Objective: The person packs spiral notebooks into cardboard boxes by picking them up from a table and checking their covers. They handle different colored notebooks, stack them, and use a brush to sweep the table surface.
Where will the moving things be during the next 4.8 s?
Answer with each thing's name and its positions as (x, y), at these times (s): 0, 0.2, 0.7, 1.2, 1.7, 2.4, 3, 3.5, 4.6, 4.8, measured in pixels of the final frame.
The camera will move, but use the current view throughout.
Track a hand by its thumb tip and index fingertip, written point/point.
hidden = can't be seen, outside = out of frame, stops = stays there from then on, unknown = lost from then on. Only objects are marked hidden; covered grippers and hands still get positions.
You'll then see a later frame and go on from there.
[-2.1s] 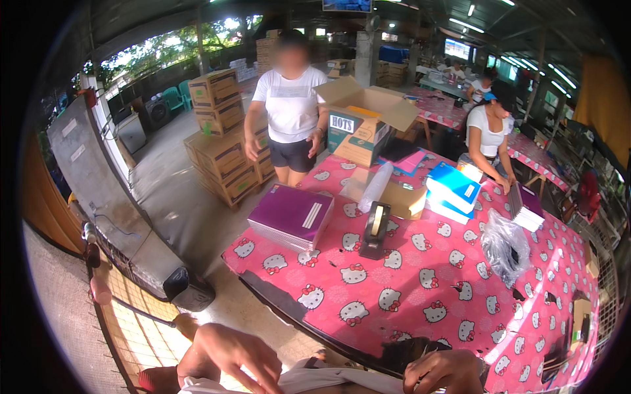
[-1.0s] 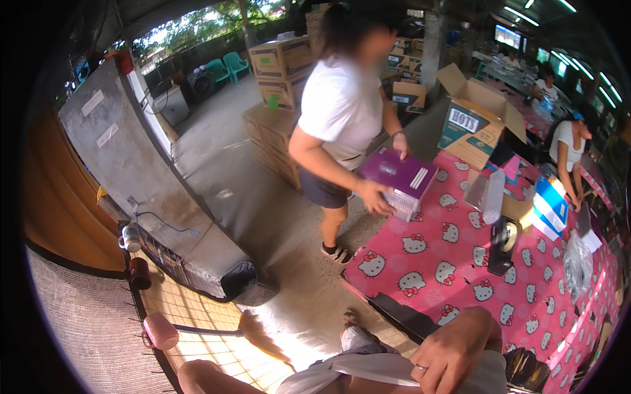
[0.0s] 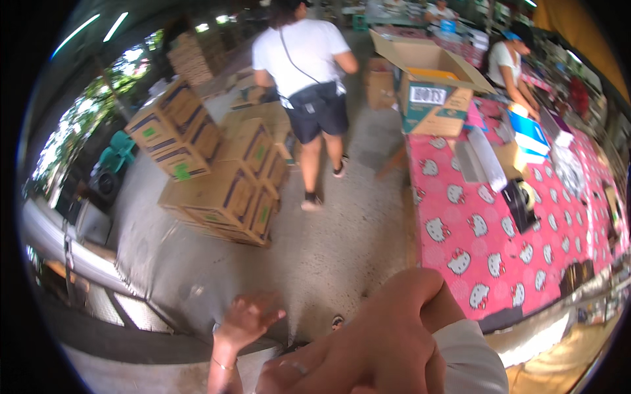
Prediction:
open HOTS cardboard box: (434, 91) (434, 91) (434, 91) (430, 77) stops
pink divider sheet: hidden hidden hidden (421, 60) (421, 73) stops
left hand: (281, 314)/(274, 293) (295, 265)/(298, 244) (349, 78)/(356, 72) (402, 88)/(410, 77) (406, 88)/(409, 81) (418, 66)/(432, 68) (442, 82)/(445, 94) (451, 49)/(448, 69) (448, 75)/(451, 84) (448, 72)/(451, 82)
right hand: outside (333, 263)/(317, 250) (442, 66)/(442, 66) (426, 104)/(432, 90) (428, 71)/(432, 79) (440, 69)/(449, 68) (461, 69)/(476, 83) (468, 54)/(475, 62) (451, 71)/(453, 77) (453, 73)/(457, 81)

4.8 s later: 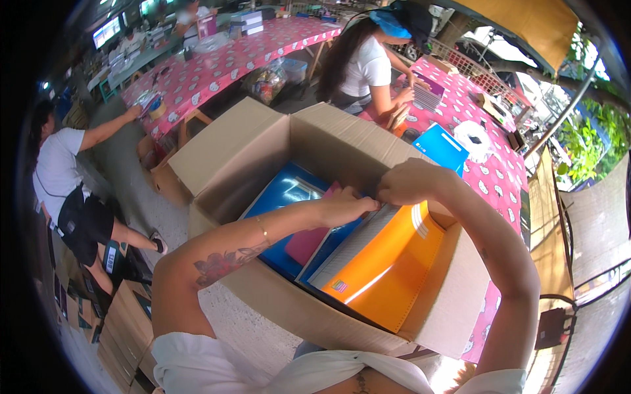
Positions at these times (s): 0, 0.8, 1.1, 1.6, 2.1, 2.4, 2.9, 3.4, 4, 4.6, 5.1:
notebook stack with orange and blue covers: (380, 261) (484, 250) (595, 301) (503, 339) (522, 291) (515, 289) (516, 277) (517, 275) (525, 282) (531, 236) (510, 199)
left hand: (373, 202)/(365, 198) (436, 232)/(445, 168) (565, 297)/(605, 269) (526, 342)/(535, 333) (520, 298)/(533, 303) (509, 292)/(523, 296) (506, 273)/(521, 278) (499, 267)/(514, 272) (495, 283)/(505, 295) (523, 201)/(509, 210) (507, 189)/(497, 188)
right hand: (386, 198)/(389, 199) (512, 262)/(480, 267) (542, 234)/(519, 250) (517, 276)/(494, 277) (537, 268)/(517, 260) (531, 268)/(515, 261) (530, 260)/(511, 253) (533, 258)/(512, 250) (547, 275)/(531, 259) (548, 228)/(534, 224) (524, 190)/(512, 190)

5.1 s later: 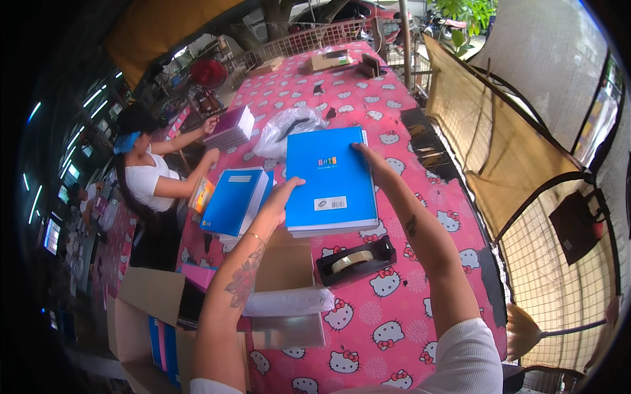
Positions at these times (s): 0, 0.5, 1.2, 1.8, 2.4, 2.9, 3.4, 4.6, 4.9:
notebook stack with orange and blue covers: (330, 180) (340, 198) (336, 202) stops
stack of blue spiral notebooks: hidden hidden (201, 343) (211, 346) (209, 346) (149, 349) hidden outside outside
left hand: (305, 180)/(308, 181) (239, 155)/(235, 132) (173, 359)/(167, 350) (177, 340)/(190, 337) (175, 340)/(186, 331) (137, 360)/(120, 335) unknown
right hand: (352, 142)/(347, 152) (352, 162)/(359, 173) (333, 194)/(335, 175) (346, 280)/(341, 255) (352, 310)/(346, 289) (314, 330)/(301, 304) (170, 359)/(167, 348) unknown

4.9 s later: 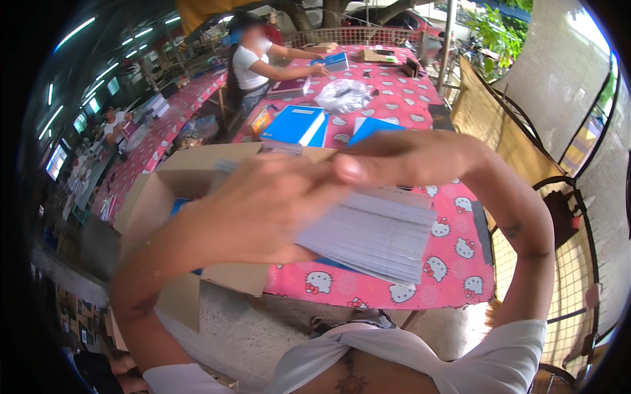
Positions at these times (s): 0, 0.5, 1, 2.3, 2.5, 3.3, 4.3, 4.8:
notebook stack with orange and blue covers: (375, 130) (375, 130) (375, 130) (373, 142) (372, 139) (374, 158) stops
stack of blue spiral notebooks: (350, 227) (377, 248) (375, 247) (455, 60) (441, 65) (364, 130) (375, 132) (375, 132)
white paper-wrapped packet: (326, 194) (326, 194) (326, 194) (326, 194) (326, 194) (326, 194) (402, 257) (437, 260)
left hand: (315, 239)/(341, 188) (389, 272)/(404, 248) (392, 272)/(398, 236) (382, 161)/(380, 155) (389, 142)/(380, 136) (342, 130)/(345, 134) (386, 250)/(386, 216) unknown
right hand: (341, 167)/(329, 190) (399, 282)/(401, 229) (401, 275)/(406, 227) (484, 65)/(478, 73) (471, 67)/(465, 73) (388, 133)/(385, 142) (411, 286)/(410, 259) (499, 266)/(519, 232)

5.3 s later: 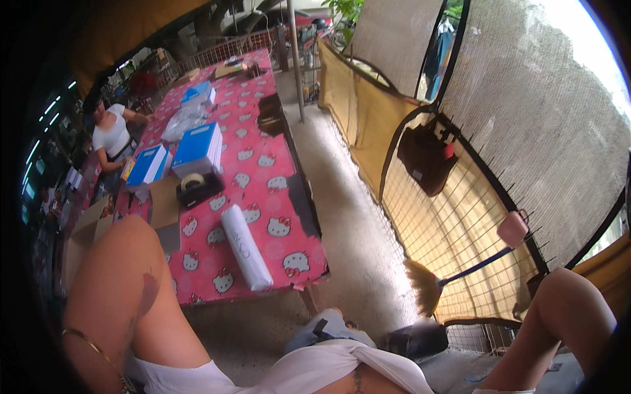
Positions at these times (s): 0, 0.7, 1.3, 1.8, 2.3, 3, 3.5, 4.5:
white paper-wrapped packet: (246, 247) (246, 247) (246, 247) (246, 247) (246, 247) (255, 209) (260, 189) (239, 174)
black tape dispenser: (199, 188) (199, 188) (199, 188) (193, 193) (187, 190) stops
dark taped cardboard holder: (252, 69) (252, 69) (252, 69) (252, 69) (252, 69) (250, 76) (248, 76) (245, 135)

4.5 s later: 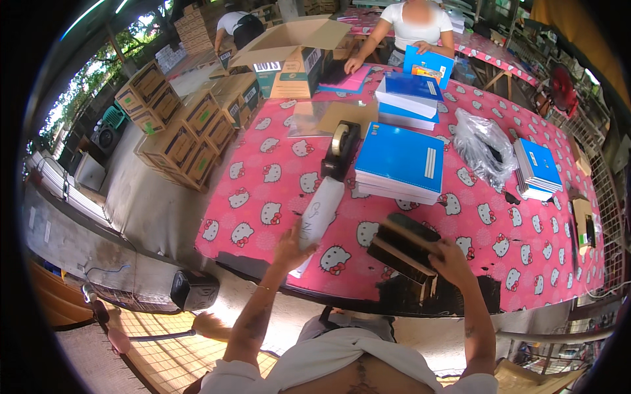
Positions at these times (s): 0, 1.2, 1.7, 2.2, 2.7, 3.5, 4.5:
white paper-wrapped packet: (317, 222) (303, 228) (304, 225) (311, 225) (304, 227) (305, 229) (312, 233)
blue pen-shaped cutter: hidden hidden hidden (301, 216) (252, 211) (252, 211) (302, 212)
left hand: (317, 248)/(298, 216) (317, 193)/(314, 192) (312, 204)/(307, 205) (300, 221)/(301, 214) (320, 206)/(309, 209) (315, 203)/(313, 195) (307, 223)/(310, 209)
right hand: (431, 258)/(432, 245) (314, 223)/(328, 197) (315, 222)/(331, 195) (322, 222)/(340, 196) (315, 223)/(334, 198) (315, 223)/(333, 197) (326, 218)/(329, 201)

